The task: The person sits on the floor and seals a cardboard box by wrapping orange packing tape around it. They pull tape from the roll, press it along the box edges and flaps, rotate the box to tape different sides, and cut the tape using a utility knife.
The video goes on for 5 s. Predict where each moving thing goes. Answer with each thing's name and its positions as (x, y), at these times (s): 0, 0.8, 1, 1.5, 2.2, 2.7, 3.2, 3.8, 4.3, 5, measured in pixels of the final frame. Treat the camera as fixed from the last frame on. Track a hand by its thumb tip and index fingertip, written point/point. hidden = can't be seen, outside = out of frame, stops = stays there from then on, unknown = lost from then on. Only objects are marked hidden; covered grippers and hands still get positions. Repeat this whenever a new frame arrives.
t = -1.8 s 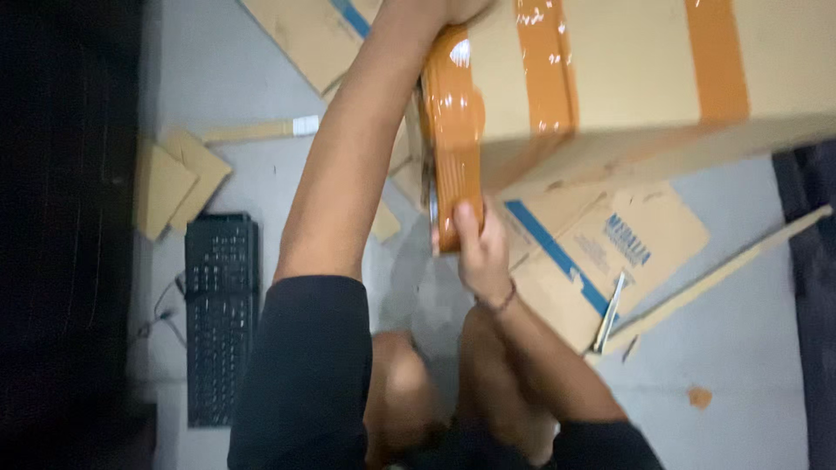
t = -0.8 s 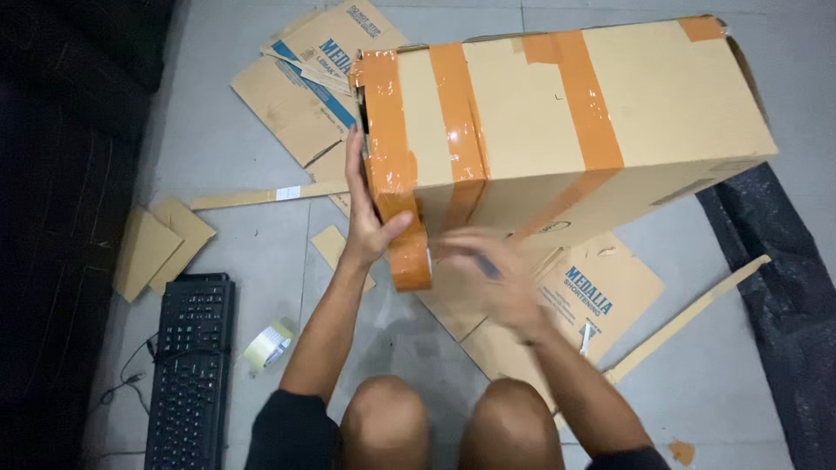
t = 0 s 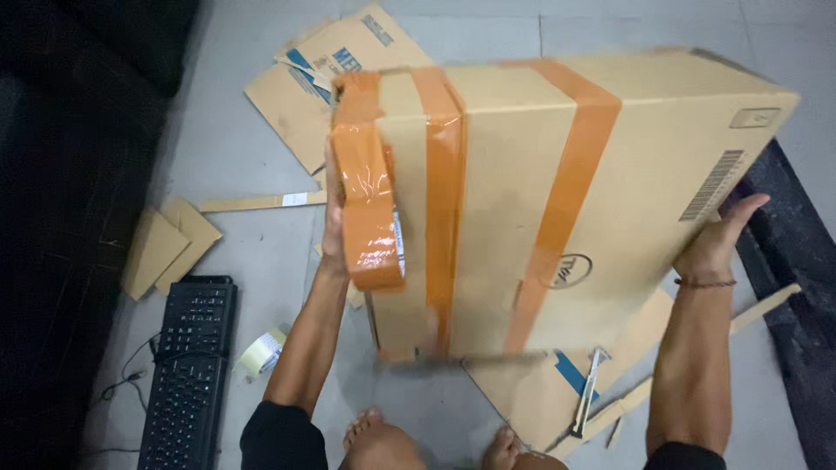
Dell cardboard box: (542, 209) (491, 226) (489, 232) (490, 216) (490, 216) (490, 216) (490, 216) (490, 216) (493, 214) (514, 223)
orange packing tape roll: (375, 248) (375, 248) (375, 248) (310, 137) (435, 416) (431, 403) (428, 392) (422, 387) (416, 383) (416, 383)
left hand: (337, 212)/(335, 155) (360, 161)/(354, 154) (365, 167)/(358, 164) (373, 157)/(372, 148) (379, 146)/(371, 138) (370, 146)/(366, 139) (441, 208)/(415, 168) (454, 343)/(454, 312) (389, 282)/(399, 273) (363, 267)/(406, 268)
right hand: (760, 198)/(701, 160) (597, 137)/(601, 139) (587, 144)/(599, 142) (371, 138)/(373, 161) (456, 401)/(456, 416) (424, 400)/(436, 398) (414, 400)/(432, 388) (417, 382)/(432, 360) (766, 390)/(761, 341) (721, 224)/(677, 212)

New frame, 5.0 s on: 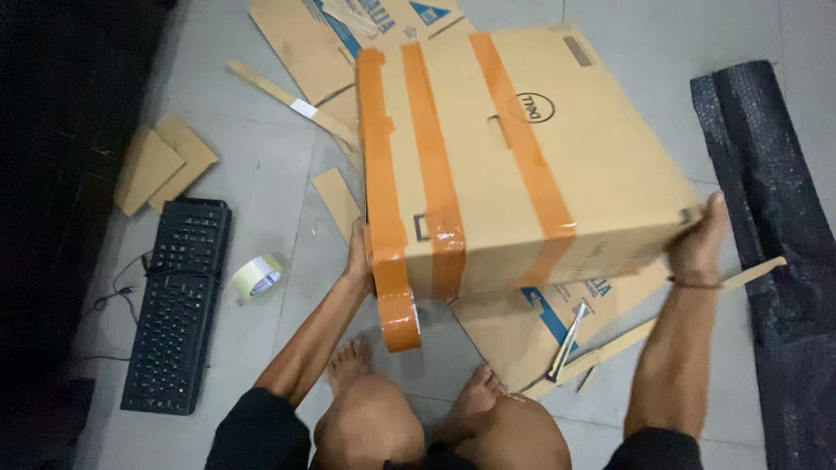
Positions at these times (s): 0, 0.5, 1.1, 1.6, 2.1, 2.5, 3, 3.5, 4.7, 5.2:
Dell cardboard box: (516, 170) (572, 165) (524, 46) stops
orange packing tape roll: (400, 321) (400, 321) (434, 106) (438, 208) (432, 181) (424, 157) (416, 174) (349, 165) (400, 171) (326, 107)
utility knife: (567, 342) (567, 342) (567, 342) (567, 342) (567, 342) (567, 342) (567, 342) (567, 342) (414, 110) (563, 322)
left hand: (360, 212)/(402, 218) (366, 91)/(385, 61) outside outside unknown
right hand: (719, 195)/(678, 183) (785, 47)/(791, 44) (449, 41)/(422, 77) (436, 175)/(421, 185) (434, 161)/(418, 167) (432, 135)/(414, 149) (380, 116)/(382, 62) (476, 226)/(480, 217) (434, 127)/(446, 114) (547, 188)/(551, 168)

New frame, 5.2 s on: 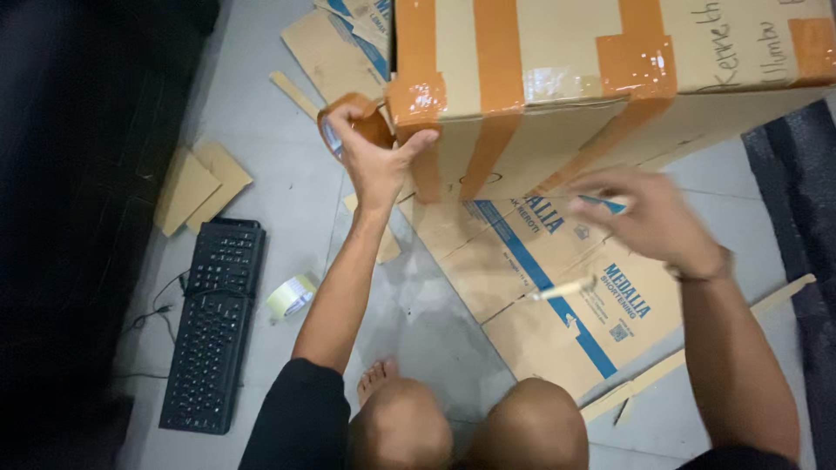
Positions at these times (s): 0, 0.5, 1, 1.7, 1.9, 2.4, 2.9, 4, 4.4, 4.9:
Dell cardboard box: (601, 78) (576, 81) (623, 126) (665, 211) (627, 205) (577, 227) (576, 224) (507, 208) (439, 196) (537, 230)
orange packing tape roll: (354, 127) (345, 174) (388, 203) (445, 191) (429, 182) (404, 213) (394, 236) (319, 185) (308, 151) (405, 148)
left hand: (431, 137)/(361, 115) (346, 153)/(329, 157) (426, 188)/(405, 184) (469, 176)/(446, 181) (453, 168)/(431, 172) (429, 217)/(417, 203) (415, 214)/(399, 216) (369, 172)/(327, 162) (362, 162)/(292, 125) (479, 194)/(445, 154)
right hand: (581, 208)/(584, 187) (757, 37)/(802, 42) outside (825, 311)/outside (780, 329)/(771, 289) (739, 291)/(714, 281) (710, 267)/(703, 276) (633, 268)/(622, 280) (527, 255)/(505, 261) (666, 255)/(657, 209)

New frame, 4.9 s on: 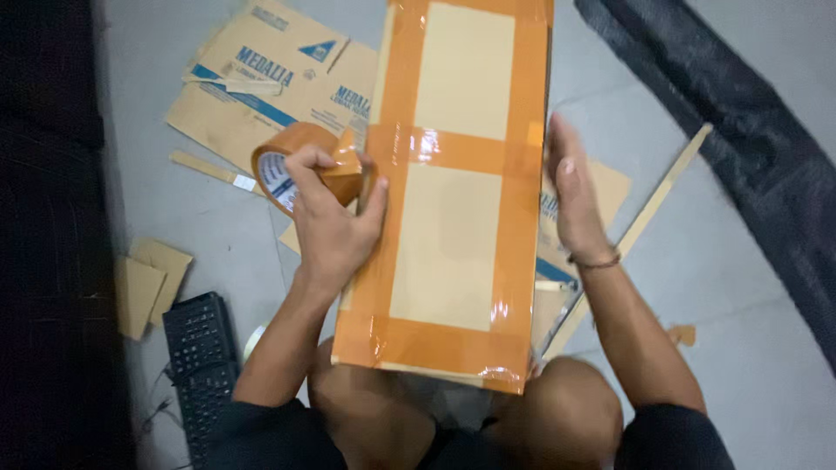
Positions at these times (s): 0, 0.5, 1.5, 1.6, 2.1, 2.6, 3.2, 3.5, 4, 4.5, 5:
Dell cardboard box: (451, 189) (470, 201) (470, 201) (470, 201) (470, 201) (470, 201) (492, 146) (483, 101) (498, 138) stops
orange packing tape roll: (304, 170) (466, 193) (491, 182) (491, 177) (489, 163) (491, 134) (510, 62) outside (491, 277) (476, 270) (479, 275)
left hand: (389, 181)/(341, 160) (471, 244)/(453, 199) (506, 197)/(511, 151) (503, 195)/(508, 154) (503, 186)/(505, 148) (478, 251)/(485, 160) (458, 314)/(455, 285) (468, 224)/(465, 199) (466, 222)/(461, 201) (464, 230)/(457, 212) (478, 271)/(475, 257)
right hand: (568, 162)/(552, 126) (489, 212)/(491, 147) (489, 3)/(503, 9) (486, 11)/(501, 14) (479, 37)/(492, 48) (517, 119)/(537, 100) (514, 76)/(495, 70) outside (515, 246)/(485, 256) (487, 264)/(471, 256) (491, 270)/(476, 250)

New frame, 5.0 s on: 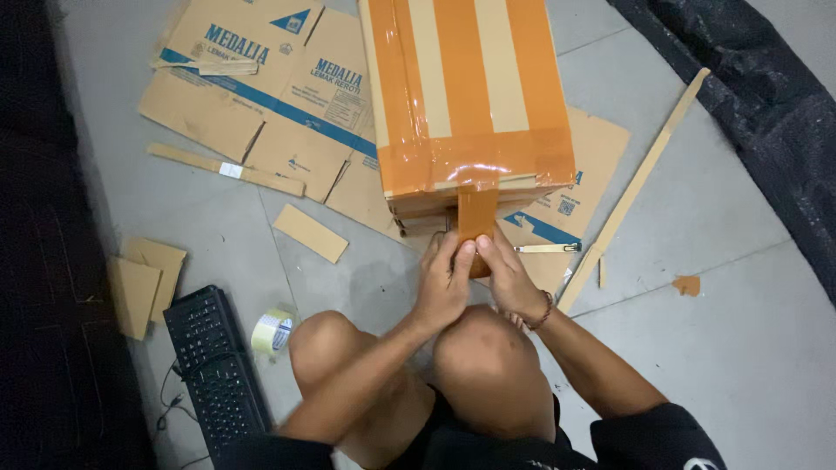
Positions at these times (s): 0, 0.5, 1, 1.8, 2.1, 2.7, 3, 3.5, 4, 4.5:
Dell cardboard box: (470, 111) (470, 111) (470, 111) (470, 111) (470, 111) (470, 111) (470, 111) (470, 111) (459, 85) (321, 84)
orange packing tape roll: (474, 245) (470, 255) (478, 261) (471, 255) (478, 254) (473, 271) (494, 248) (366, 273) (292, 157) (167, 174)
utility knife: (546, 248) (546, 248) (546, 248) (619, 242) (549, 198) (616, 210) (571, 236) (539, 229) stops
left hand: (472, 241)/(469, 228) (466, 236)/(468, 237) (463, 205)/(496, 220) (453, 218)/(456, 213) (461, 219)/(460, 214) (470, 236)/(468, 230) (498, 221)/(500, 215) (329, 265)/(331, 255) (294, 144)/(264, 137) (133, 134)/(135, 130)
right hand: (486, 240)/(470, 220) (467, 215)/(480, 162) (559, 175)/(550, 193) (606, 250)/(601, 227) (565, 226)/(565, 194) (613, 223)/(623, 206) (570, 222)/(566, 224) (456, 228)/(435, 217) (544, 114)/(560, 44) (278, 165)/(350, 79)

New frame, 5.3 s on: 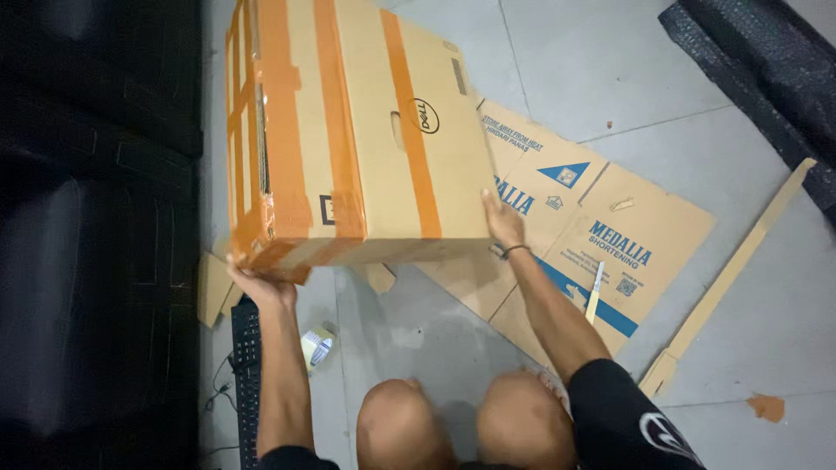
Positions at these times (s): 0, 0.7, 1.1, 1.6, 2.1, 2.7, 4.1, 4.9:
Dell cardboard box: (359, 137) (423, 213) (412, 219) (389, 234) stops
orange packing tape roll: (281, 272) (400, 348) (439, 367) (466, 311) (504, 268) (502, 271) (497, 241) (531, 349)
left hand: (226, 257)/(244, 231) (369, 330)/(383, 322) (443, 371)/(446, 366) (468, 322)/(459, 300) (518, 286)/(492, 223) (518, 280)/(516, 248) (519, 278)/(484, 221) (501, 321)/(489, 242)
right hand: (479, 185)/(494, 208) (532, 225)/(577, 215) (542, 249)/(572, 240) (536, 307)/(538, 286) (504, 171)/(508, 166) (486, 108)/(492, 106) (509, 205)/(535, 192) (535, 327)/(527, 329)

